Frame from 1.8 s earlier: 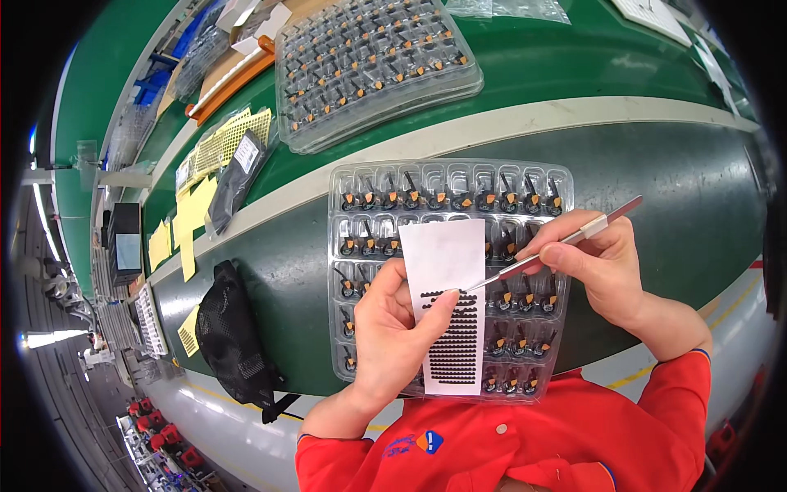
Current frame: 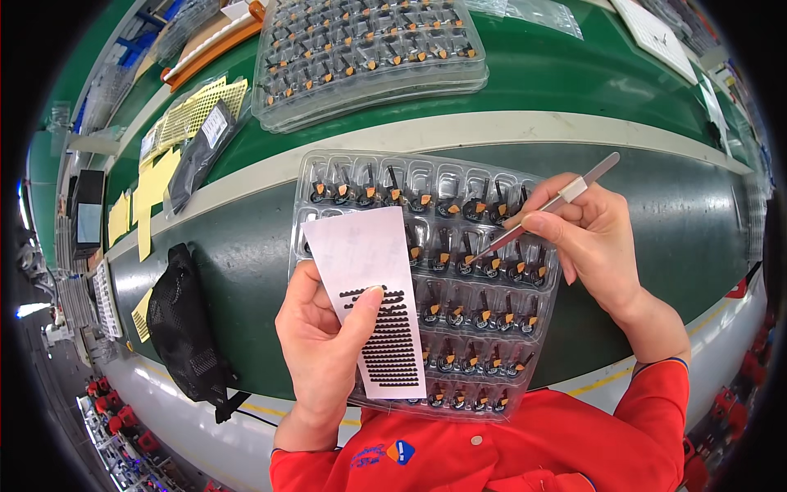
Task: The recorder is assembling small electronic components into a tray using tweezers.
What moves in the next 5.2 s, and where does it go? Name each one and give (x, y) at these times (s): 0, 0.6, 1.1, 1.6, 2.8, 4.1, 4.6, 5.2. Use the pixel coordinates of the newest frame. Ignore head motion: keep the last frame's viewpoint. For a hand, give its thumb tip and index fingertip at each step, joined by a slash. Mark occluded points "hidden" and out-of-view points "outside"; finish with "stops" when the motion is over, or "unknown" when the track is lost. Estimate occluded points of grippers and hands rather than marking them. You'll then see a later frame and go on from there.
metal tweezers: (548, 207) (553, 210) (553, 212) (557, 218) (566, 305) (564, 277) (595, 197) (586, 193)
white sheet of black adhesive dots: (374, 303) (371, 303) (372, 305) (371, 306) (367, 307) (367, 314) (358, 313) (352, 308)
left hand: (373, 291)/(349, 265) (373, 291)/(351, 258) (373, 293)/(350, 261) (373, 293)/(350, 265) (370, 295)/(346, 265) (367, 300)/(337, 265) (357, 294)/(330, 257) (350, 289)/(325, 254)
right hand: (533, 218)/(532, 211) (536, 220)/(536, 214) (536, 219)/(534, 216) (535, 229)/(535, 222) (528, 300)/(531, 281) (532, 279)/(534, 267) (607, 185)/(589, 190) (593, 179)/(575, 188)

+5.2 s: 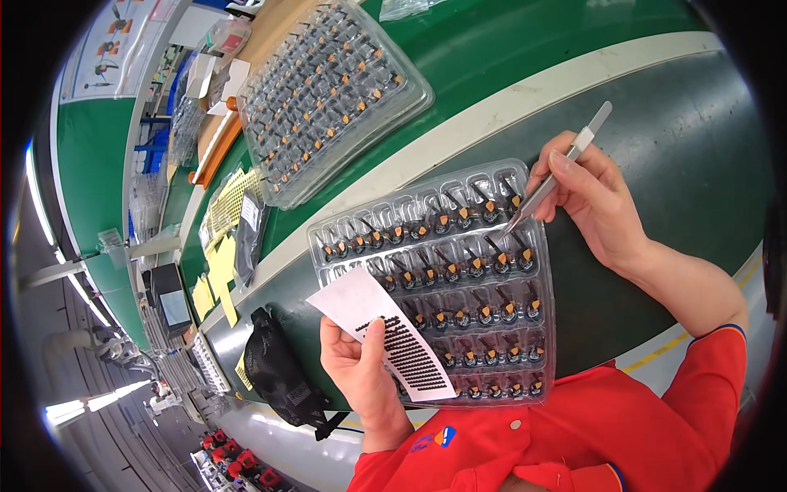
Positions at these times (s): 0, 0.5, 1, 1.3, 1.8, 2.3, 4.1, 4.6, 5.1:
metal tweezers: (559, 170) (562, 173) (573, 180) (551, 208) (524, 230) (518, 231) hidden hidden (536, 224)
white sheet of black adhesive dots: (382, 336) (396, 331) (406, 337) (408, 335) (402, 328) stops
small black component with orange tab: (451, 272) (451, 272) (451, 272) (451, 272) (451, 272) (441, 287) (459, 280) stops
left hand: (377, 322)/(351, 300) (380, 324)/(356, 302) (386, 333)/(362, 305) (387, 334)/(363, 304) (387, 327)/(334, 301) (420, 333)/(388, 286) (448, 310)/(449, 277) stops
right hand: (561, 152)/(548, 168) (565, 156)/(552, 172) (579, 153)/(569, 171) (562, 195)/(552, 200) (499, 242)/(488, 230) (515, 220)/(499, 225) unknown

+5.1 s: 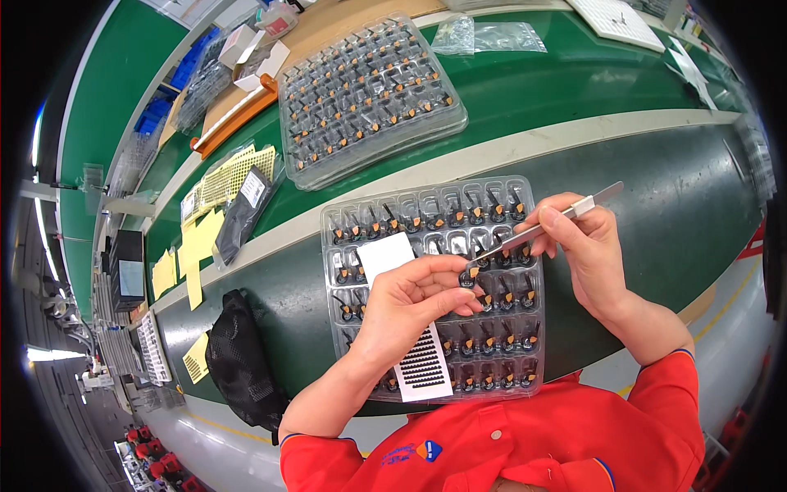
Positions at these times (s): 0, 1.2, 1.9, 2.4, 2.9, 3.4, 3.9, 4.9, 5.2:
metal tweezers: (548, 223) hidden (552, 234) (548, 241) (555, 243) (545, 233) (545, 245) (546, 250) (537, 233)
small black component with orange tab: (469, 276) hidden hidden hidden (470, 278) (472, 279) (469, 297) (466, 293) (470, 290)

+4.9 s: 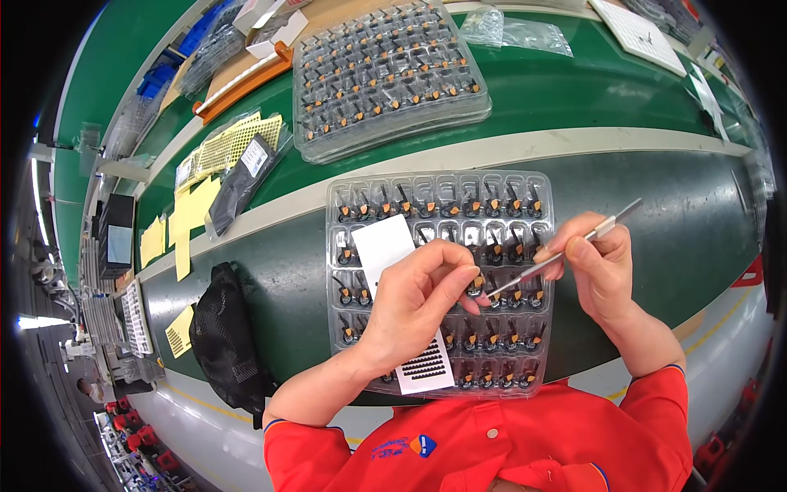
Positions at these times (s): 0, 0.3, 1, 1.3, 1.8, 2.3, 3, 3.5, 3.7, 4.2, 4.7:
metal tweezers: (566, 251) (556, 233) (565, 224) (565, 231) (552, 241) (549, 239) (550, 239) (550, 239) (550, 239) (549, 239) (562, 267)
small black component with orange tab: (475, 287) (480, 283) (471, 273) (460, 278) (465, 282) (471, 278) stops
left hand: (467, 271)/(472, 272) (475, 274)/(481, 265) (479, 290)/(485, 259) (470, 292)/(457, 268) (488, 299)/(455, 274) (491, 296)/(461, 272) stops
right hand: (573, 238)/(555, 243) (568, 214)/(551, 222) (577, 206)/(559, 214) (579, 211)/(562, 220) (556, 228)/(538, 236) (553, 227)/(536, 232) unknown

